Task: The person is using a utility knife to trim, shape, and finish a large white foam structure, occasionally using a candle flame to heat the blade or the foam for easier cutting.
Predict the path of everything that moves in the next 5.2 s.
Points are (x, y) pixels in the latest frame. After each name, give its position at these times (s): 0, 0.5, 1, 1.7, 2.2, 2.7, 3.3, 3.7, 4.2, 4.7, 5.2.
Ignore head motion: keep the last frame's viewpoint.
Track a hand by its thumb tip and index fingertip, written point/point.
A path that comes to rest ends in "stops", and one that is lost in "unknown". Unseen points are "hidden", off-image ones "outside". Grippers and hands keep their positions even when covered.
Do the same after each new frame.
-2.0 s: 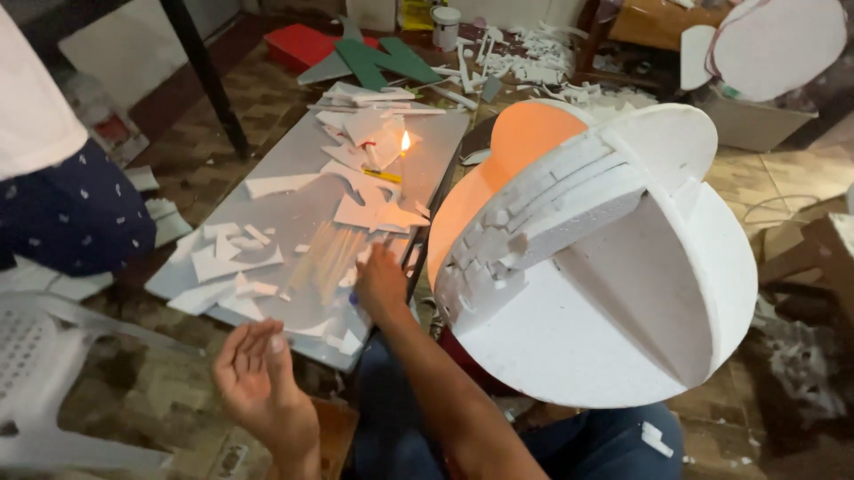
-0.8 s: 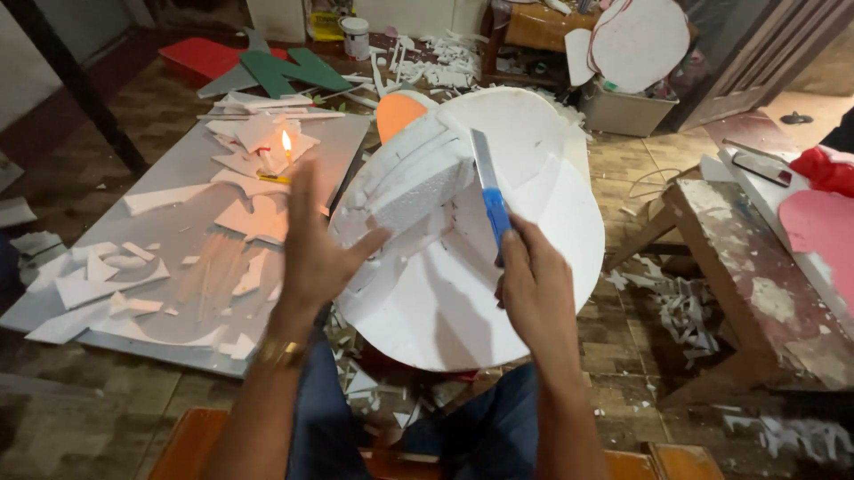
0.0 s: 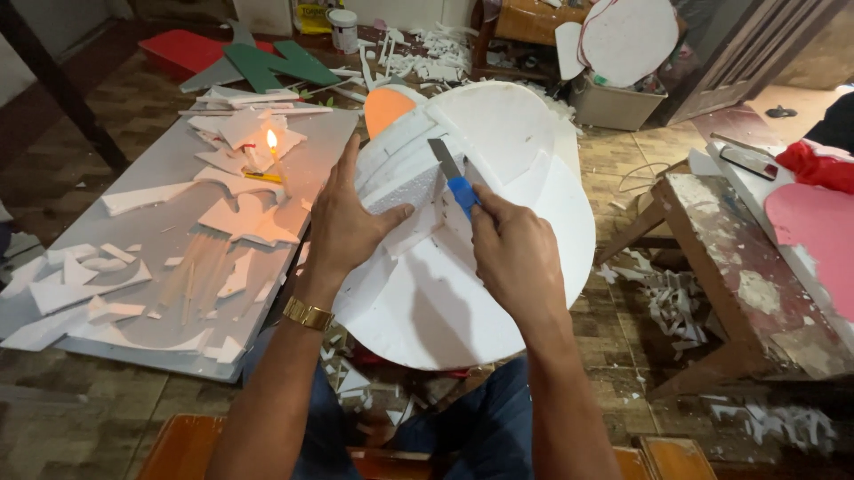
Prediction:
blue utility knife: (458, 187) (457, 189) (448, 197) (433, 218) (416, 231) (408, 209) (407, 214) (407, 236) (386, 246) (413, 278) (413, 212)
left hand: (410, 209)/(355, 136) (410, 208)/(356, 135) (410, 209)/(352, 136) (406, 227)/(345, 161) (406, 219)/(350, 162) (378, 236)/(332, 159) (417, 202)/(443, 107) (419, 201)/(457, 116) (420, 198)/(456, 113) (428, 204)/(457, 109) (416, 202)/(460, 116)
right hand: (485, 216)/(479, 193) (483, 215)/(477, 194) (470, 226)/(464, 204) (460, 252)/(453, 224) (434, 271)/(430, 239) (425, 244)/(423, 217) (421, 246)/(419, 218) (421, 270)/(420, 243) (397, 278)/(397, 249) (435, 315)/(433, 285) (429, 236)/(425, 215)

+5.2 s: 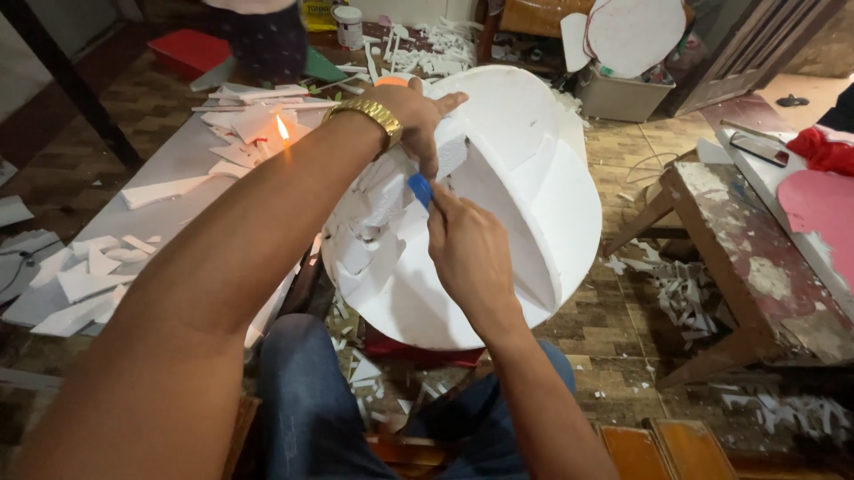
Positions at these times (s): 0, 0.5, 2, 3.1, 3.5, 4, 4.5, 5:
blue utility knife: (419, 187) (406, 200) (515, 248) (531, 161) (394, 267) (370, 250) (431, 316) (538, 250)
left hand: (422, 181)/(463, 99) (416, 186)/(463, 99) (399, 191)/(367, 115) (341, 232)/(334, 210) (374, 161)/(334, 104) (418, 202)/(394, 108) (317, 195)/(295, 153) (366, 248)/(327, 190)
right hand: (434, 209)/(430, 190) (421, 229)/(420, 207) (502, 275)/(519, 258) (501, 191)/(515, 188) (399, 300)/(408, 290) (369, 276)/(382, 271) (432, 340)/(430, 343) (505, 268)/(518, 253)

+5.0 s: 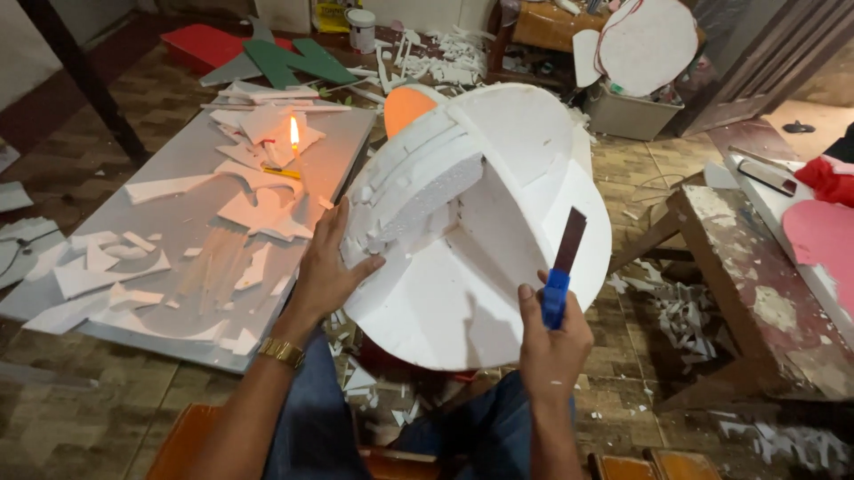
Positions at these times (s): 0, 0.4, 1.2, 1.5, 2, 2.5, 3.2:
blue utility knife: (559, 276) (559, 273) (570, 309) (526, 302) (557, 231) (606, 254) (252, 286)
left hand: (381, 262)/(343, 201) (366, 184)/(368, 158) (309, 90)/(310, 116) (409, 204)/(388, 163) (450, 201)/(468, 140) (455, 220)/(414, 144) (422, 221)/(385, 167)
right hand: (525, 292)/(538, 277) (524, 291)/(530, 279) (536, 326)/(539, 318) (501, 325)/(502, 316) (526, 255)/(544, 244) (556, 259)/(573, 247) (286, 320)/(279, 302)

